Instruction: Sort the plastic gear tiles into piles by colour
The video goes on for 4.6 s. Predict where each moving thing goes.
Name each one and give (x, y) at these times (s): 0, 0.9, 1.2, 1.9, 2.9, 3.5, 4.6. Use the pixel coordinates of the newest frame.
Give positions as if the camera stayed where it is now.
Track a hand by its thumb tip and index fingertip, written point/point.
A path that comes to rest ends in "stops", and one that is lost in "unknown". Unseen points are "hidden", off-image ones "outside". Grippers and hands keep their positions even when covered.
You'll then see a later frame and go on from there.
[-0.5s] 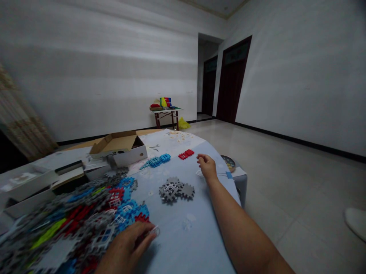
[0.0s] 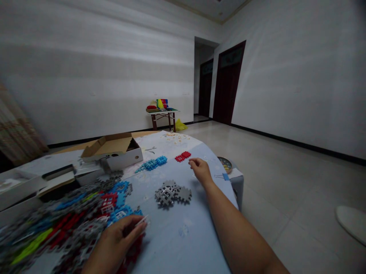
white lattice window piece: (144, 221) (194, 179) stops
left hand: (148, 221)/(147, 222) (174, 169)/(172, 168) (128, 208)/(130, 205) (116, 250)/(122, 231) (118, 271)/(131, 252) (111, 270)/(123, 251) (49, 252)/(59, 239)
right hand: (190, 162)/(188, 161) (197, 158)/(195, 157) (184, 169)/(182, 168) (174, 180)/(171, 179) (174, 179)/(171, 178) (175, 180)/(173, 178) (170, 182)/(165, 180)

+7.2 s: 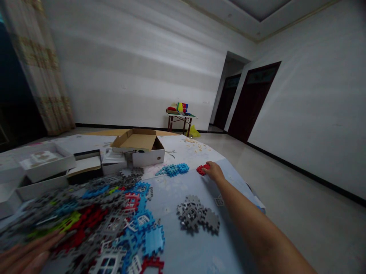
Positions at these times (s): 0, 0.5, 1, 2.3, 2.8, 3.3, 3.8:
solid blue square tile: (154, 241) (154, 241) (151, 237) (182, 168) stops
blue open frame tile: (142, 221) (142, 221) (142, 221) (142, 221) (148, 227) (161, 200) (170, 165)
right hand: (203, 169)/(205, 164) (173, 209)/(169, 201) (157, 257)/(153, 249) (194, 164)/(191, 164) (153, 232)/(147, 220) (163, 212)/(161, 206) (174, 171)/(172, 168)

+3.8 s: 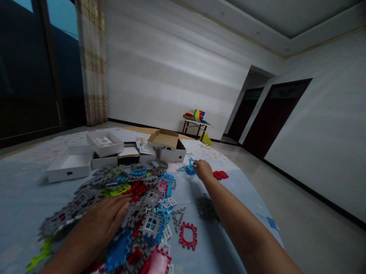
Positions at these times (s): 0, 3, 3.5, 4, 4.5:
red square frame tile: (188, 235) (221, 173) stops
grey triangular tile: (178, 218) (178, 218) (178, 218) (178, 217) (211, 202)
right hand: (195, 169)/(193, 166) (220, 176)/(222, 170) (211, 184)/(209, 180) (184, 224)/(176, 215) (219, 204)/(213, 191)

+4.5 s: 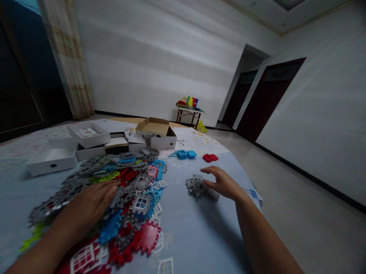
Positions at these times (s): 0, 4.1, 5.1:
left hand: (117, 192)/(120, 184) (111, 189)/(113, 185) (101, 183)/(105, 180)

